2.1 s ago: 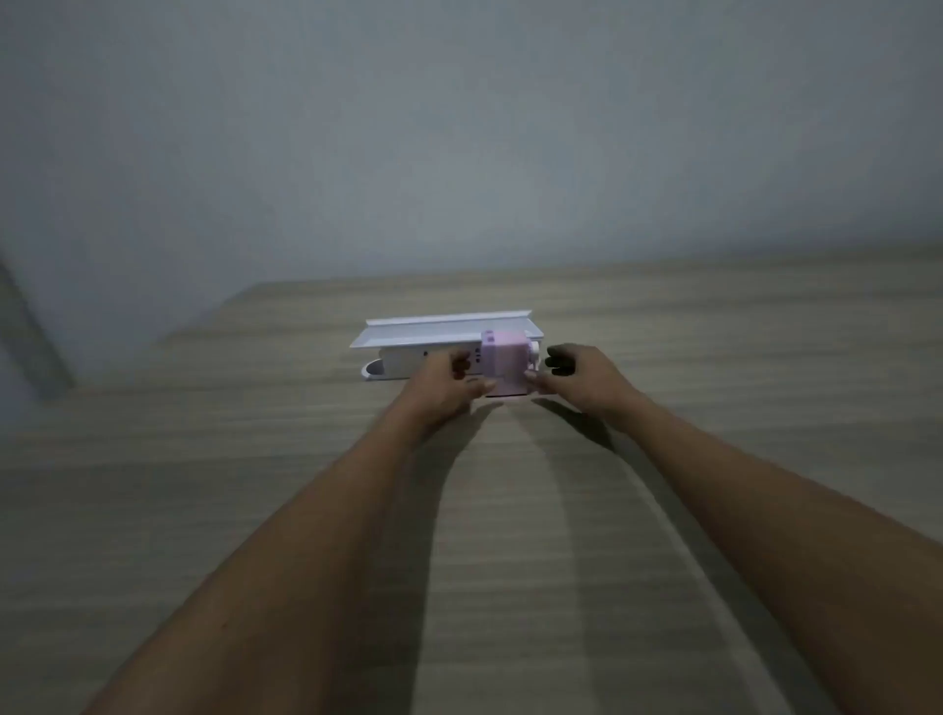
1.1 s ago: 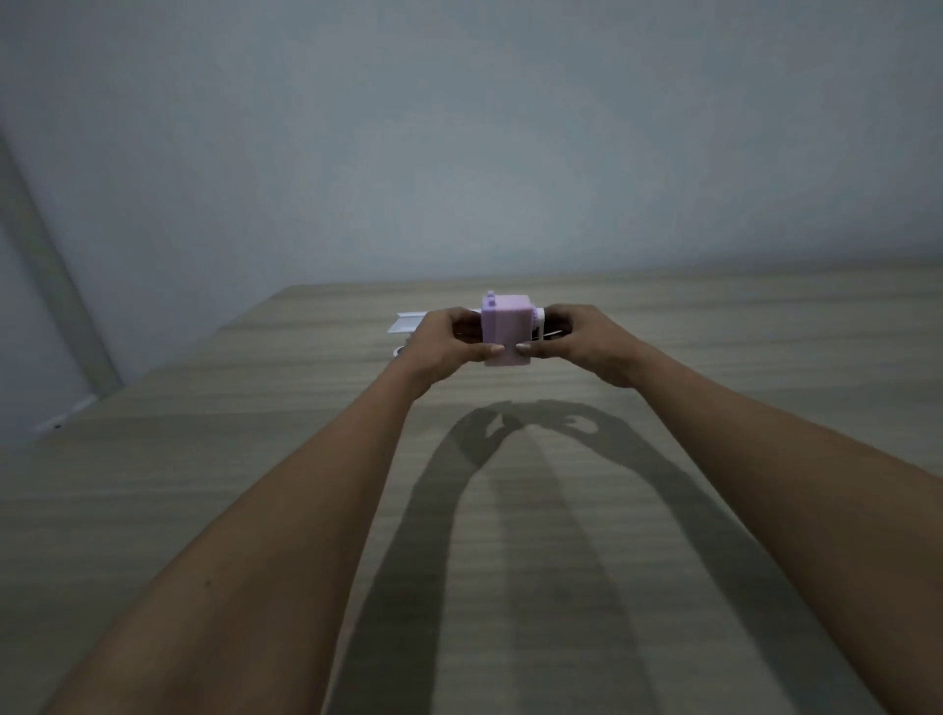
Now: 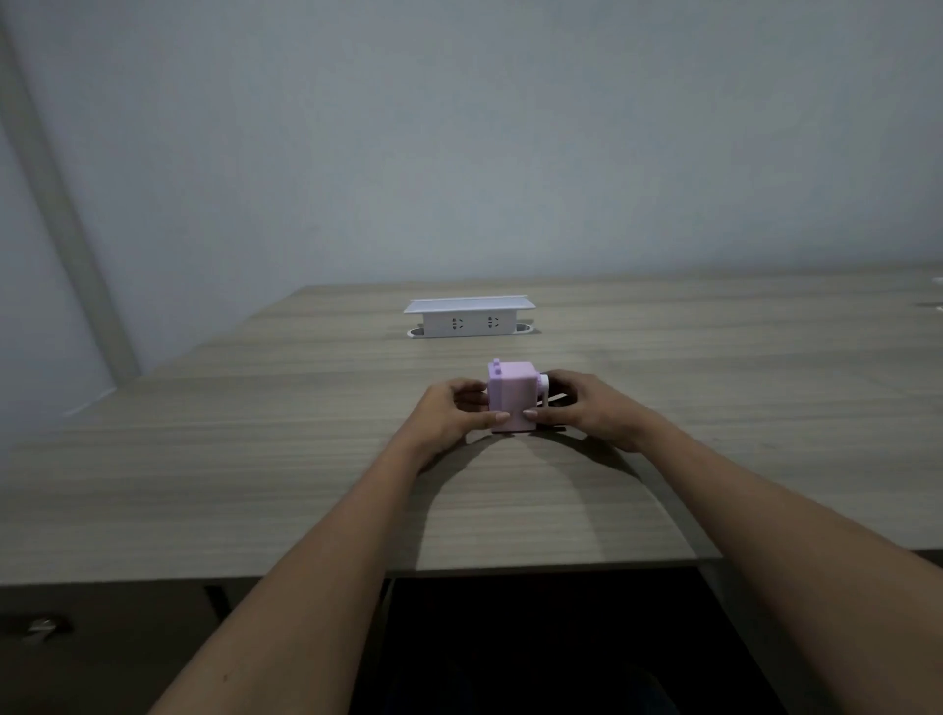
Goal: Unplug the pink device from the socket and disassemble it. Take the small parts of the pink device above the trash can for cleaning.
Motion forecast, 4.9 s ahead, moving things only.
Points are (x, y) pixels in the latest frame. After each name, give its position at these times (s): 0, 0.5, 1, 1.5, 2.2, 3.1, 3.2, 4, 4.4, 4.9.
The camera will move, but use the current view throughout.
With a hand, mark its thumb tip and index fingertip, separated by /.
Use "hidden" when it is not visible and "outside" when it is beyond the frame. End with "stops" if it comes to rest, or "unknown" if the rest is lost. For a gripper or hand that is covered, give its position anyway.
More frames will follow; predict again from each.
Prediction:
translucent pink shavings drawer: hidden hidden (444, 401) (510, 316) (872, 287) outside outside outside outside outside
left hand: (503, 426)/(488, 393) (496, 425)/(484, 392) (435, 414)/(418, 379) (499, 334)/(482, 298) (858, 294)/(844, 286) outside outside outside outside outside
right hand: (531, 416)/(527, 392) (531, 416)/(526, 394) (526, 417)/(530, 377) (548, 326)/(551, 303) (931, 292)/(899, 273) outside outside outside outside outside

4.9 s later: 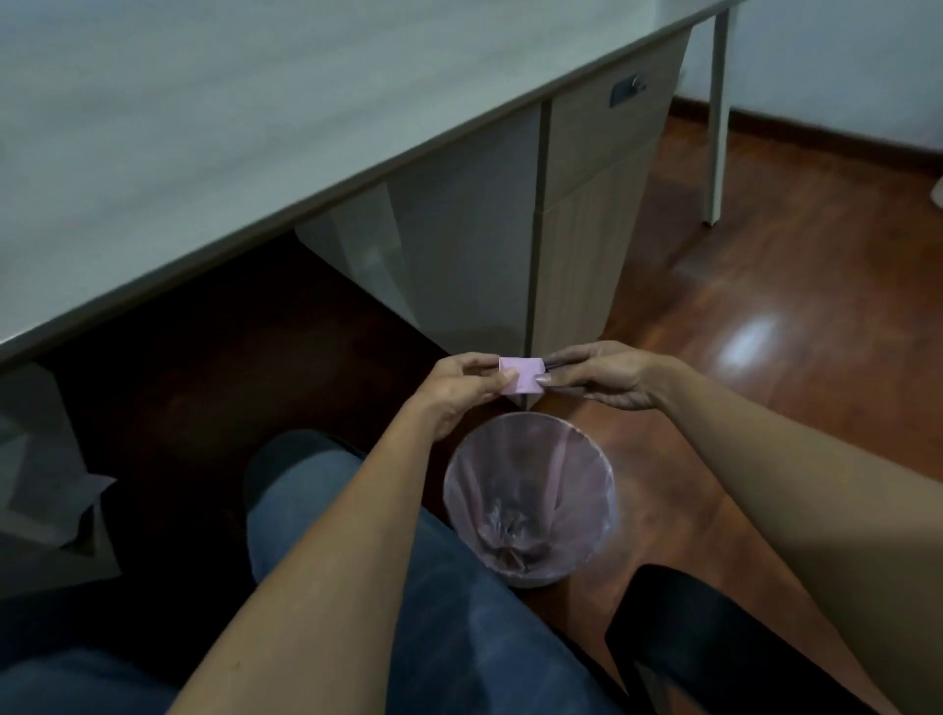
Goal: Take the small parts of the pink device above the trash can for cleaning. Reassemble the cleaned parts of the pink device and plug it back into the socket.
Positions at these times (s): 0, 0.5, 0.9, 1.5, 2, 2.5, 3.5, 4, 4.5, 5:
translucent pink shavings drawer: (522, 374) (552, 248) (547, 56) outside outside outside outside outside hidden hidden
left hand: (510, 379)/(501, 368) (546, 275)/(525, 237) (535, 78)/(511, 40) outside outside outside outside outside outside outside
right hand: (544, 386)/(537, 369) (582, 278)/(569, 239) (587, 94)/(569, 43) outside outside outside outside outside outside outside

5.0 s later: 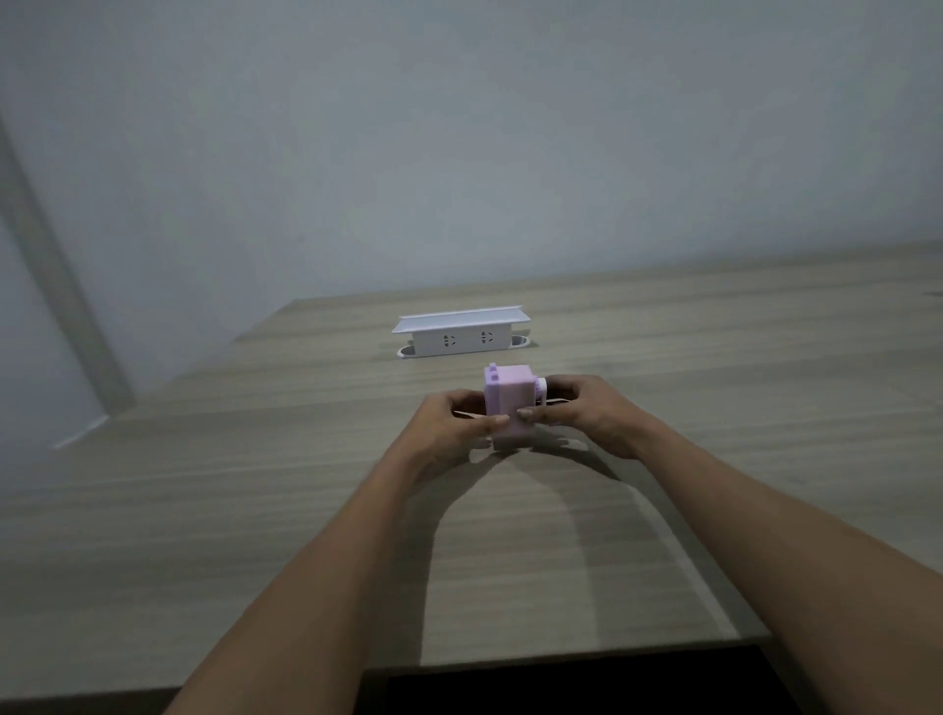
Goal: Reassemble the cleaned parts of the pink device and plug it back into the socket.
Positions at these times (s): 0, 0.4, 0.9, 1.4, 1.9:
pink pencil sharpener body: (511, 401) (516, 345) (519, 333) stops
left hand: (504, 422)/(503, 400) (508, 366)/(505, 353) (513, 350)/(510, 341) (515, 348)/(507, 343) (483, 340)/(457, 336)
right hand: (526, 418)/(519, 394) (527, 361)/(523, 343) (527, 346)/(525, 333) (526, 348)/(528, 338) (530, 337)/(550, 321)

